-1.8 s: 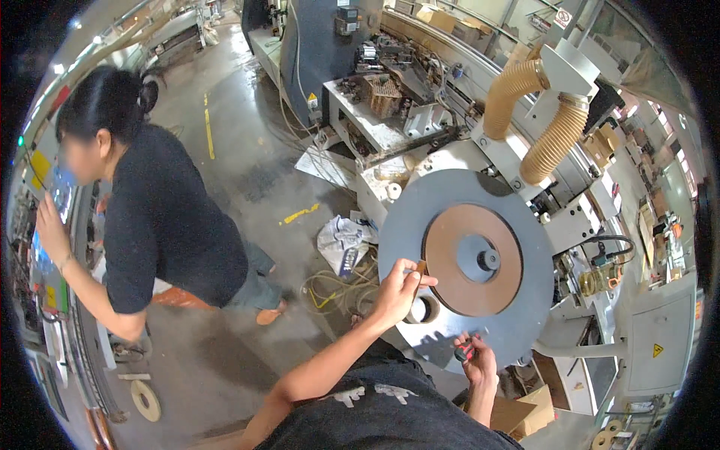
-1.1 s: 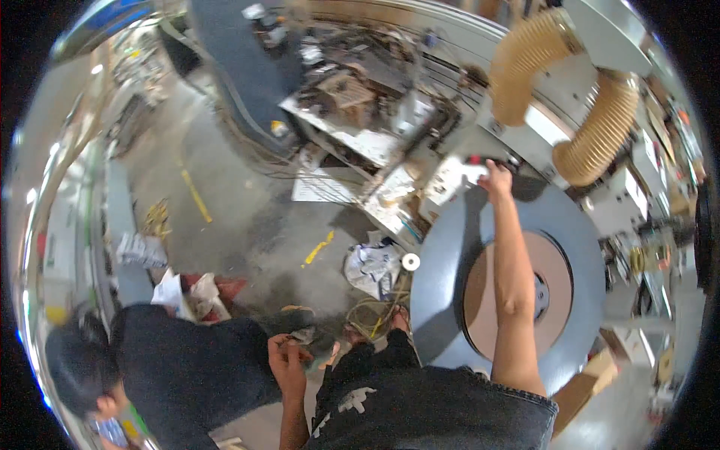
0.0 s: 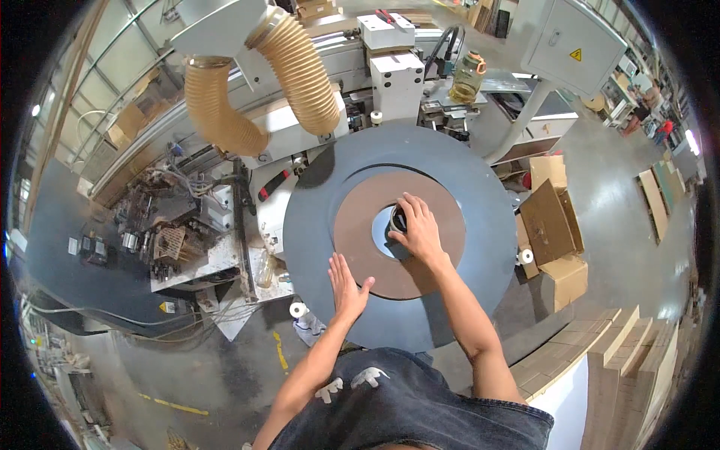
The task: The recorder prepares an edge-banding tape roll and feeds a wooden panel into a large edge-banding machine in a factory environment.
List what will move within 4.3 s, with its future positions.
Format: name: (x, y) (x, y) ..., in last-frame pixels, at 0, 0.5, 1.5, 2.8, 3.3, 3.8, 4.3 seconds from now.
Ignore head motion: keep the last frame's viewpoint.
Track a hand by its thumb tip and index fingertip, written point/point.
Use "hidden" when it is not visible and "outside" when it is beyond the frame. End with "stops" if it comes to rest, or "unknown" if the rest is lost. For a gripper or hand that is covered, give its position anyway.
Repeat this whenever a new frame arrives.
brown edge-banding roll: (398, 234) (408, 218) (408, 215) (362, 233) (189, 278) (186, 223) (211, 205)
large gray turntable disc: (399, 236) (399, 236) (399, 233) (380, 221) stops
left hand: (370, 279)/(336, 255) (353, 235)/(328, 211) (332, 264)/(316, 239) (186, 352)/(182, 346) (163, 304)/(164, 302) (148, 231)/(149, 227) (184, 212)/(185, 205)
right hand: (391, 235)/(402, 199) (461, 185)/(454, 173) (486, 248)/(482, 230) (288, 255)/(286, 253) (166, 300)/(163, 298) (184, 216)/(183, 216) (206, 190)/(208, 188)

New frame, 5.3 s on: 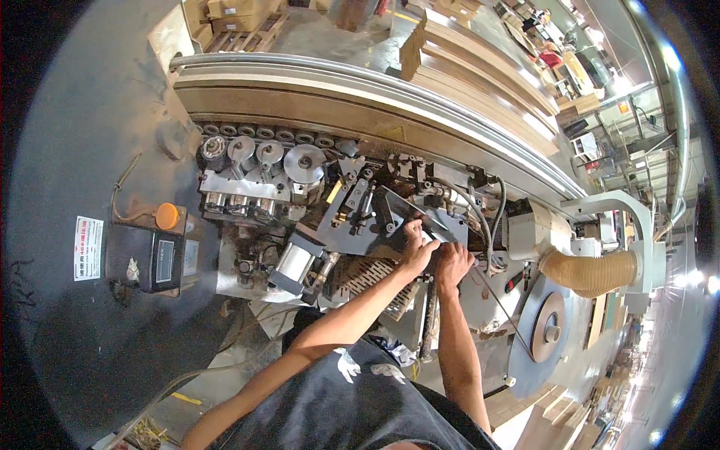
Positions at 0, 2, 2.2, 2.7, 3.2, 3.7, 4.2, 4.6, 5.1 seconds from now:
left hand: (436, 241)/(421, 221) (431, 256)/(422, 231) (434, 255)/(424, 228) (436, 258)/(429, 228) (443, 251)/(429, 224) (440, 233)/(422, 218) (438, 227)/(420, 216) (440, 230)/(421, 217) (449, 245)/(436, 229)
right hand: (446, 248)/(446, 246) (463, 256)/(470, 245) (461, 257)/(464, 253) (471, 263)/(476, 250) (456, 255)/(458, 252) (429, 245)/(432, 240) (444, 254)/(449, 247) (450, 253)/(454, 248) (453, 257)/(458, 248)

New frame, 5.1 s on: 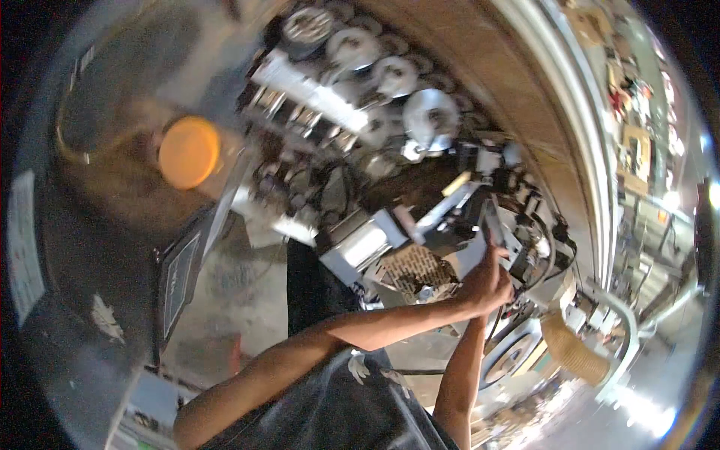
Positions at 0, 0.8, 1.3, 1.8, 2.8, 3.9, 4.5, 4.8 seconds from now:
slotted metal glue pot lid: (414, 268) (416, 270) (417, 271) (429, 273) (401, 292) (413, 270) hidden hidden
left hand: (506, 277)/(502, 253) (505, 311)/(504, 285) (416, 293)/(429, 278) (419, 288)/(433, 275) (395, 315)/(409, 302) (412, 294)/(443, 287) outside outside
right hand: (493, 276)/(500, 269) (513, 294)/(509, 271) (451, 327)/(470, 325) (307, 367)/(301, 369) (361, 389)/(359, 386) (340, 390)/(339, 388) (413, 410)/(412, 408) (414, 405)/(412, 403)

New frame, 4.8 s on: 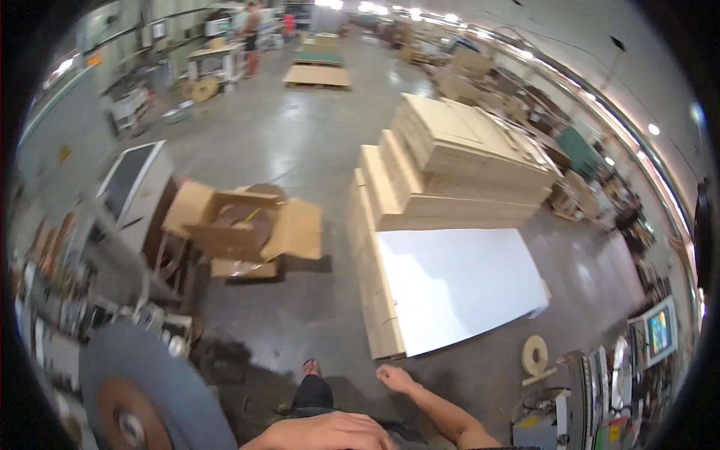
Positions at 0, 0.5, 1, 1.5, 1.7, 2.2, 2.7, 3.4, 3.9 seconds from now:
left hand: outside (402, 122)/(410, 123) (370, 54)/(380, 61) (332, 37)/(336, 42) (316, 47)/(319, 47) (255, 66)/(256, 69) (205, 100)/(205, 104) (149, 143)/(151, 147) (101, 178)/(103, 183)
right hand: (378, 377)/(379, 373) (416, 348)/(414, 352) (395, 226)/(394, 232) (376, 172)/(375, 177) (366, 160)/(367, 164) (295, 93)/(294, 95) (259, 124)/(261, 126) (156, 124)/(156, 127) (142, 159)/(143, 162)

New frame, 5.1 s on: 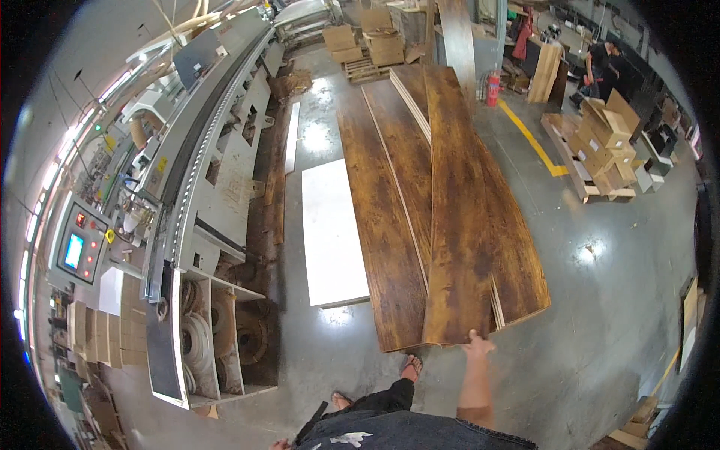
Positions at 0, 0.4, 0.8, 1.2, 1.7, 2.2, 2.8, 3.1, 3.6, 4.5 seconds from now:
long dark wood-grain panel: (459, 202) (423, 226) (375, 310) (313, 372) (246, 381) (210, 358) (216, 323) (205, 316) (208, 310) (187, 297)
left hand: (284, 439)/(285, 439) (336, 369)/(339, 369) (268, 388)/(269, 391) (194, 422)/(201, 425) outside outside (211, 420)/(219, 417) (208, 395)/(216, 388) (210, 409)/(212, 402) (205, 419)/(217, 417)
right hand: (474, 330)/(487, 335) (377, 353)/(398, 358) (422, 355)/(409, 360) (439, 316)/(439, 314) (328, 314)/(327, 314) (214, 304)/(222, 308) (204, 347)/(215, 353) (199, 292)/(203, 300) (206, 226)/(224, 215) (193, 228)/(204, 213)

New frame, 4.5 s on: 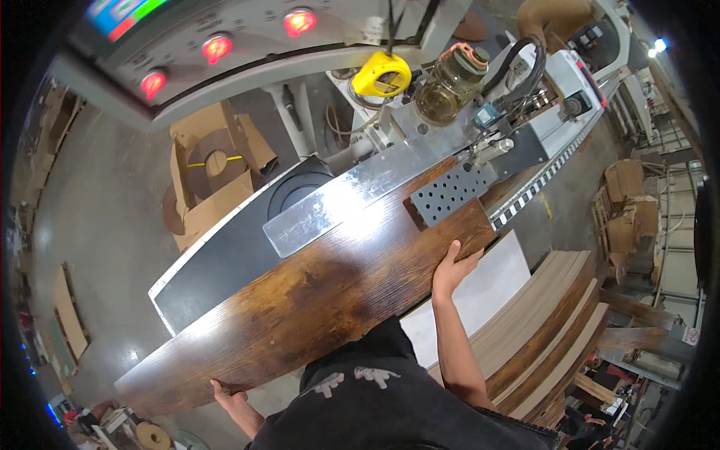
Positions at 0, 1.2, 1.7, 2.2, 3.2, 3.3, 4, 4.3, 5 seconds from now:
long dark wood-grain panel: (332, 287) (328, 281) (294, 312) (336, 281) (345, 282) (343, 282) (410, 245) (439, 227) (494, 204)
left hand: (208, 381)/(218, 376) (283, 331)/(290, 333) (311, 362)/(313, 355) (236, 364)/(228, 357) (342, 317)/(322, 303) (340, 322)/(322, 306) (283, 371)/(270, 354) (301, 361)/(292, 340) (363, 322)/(362, 295)
right hand: (457, 242)/(483, 247) (498, 210)/(519, 208) (338, 325)/(340, 314) (341, 307)/(345, 298) (407, 272)/(406, 274) (393, 286)/(392, 291) (327, 331)/(326, 343) (351, 317)/(347, 331) (409, 303)/(398, 300)

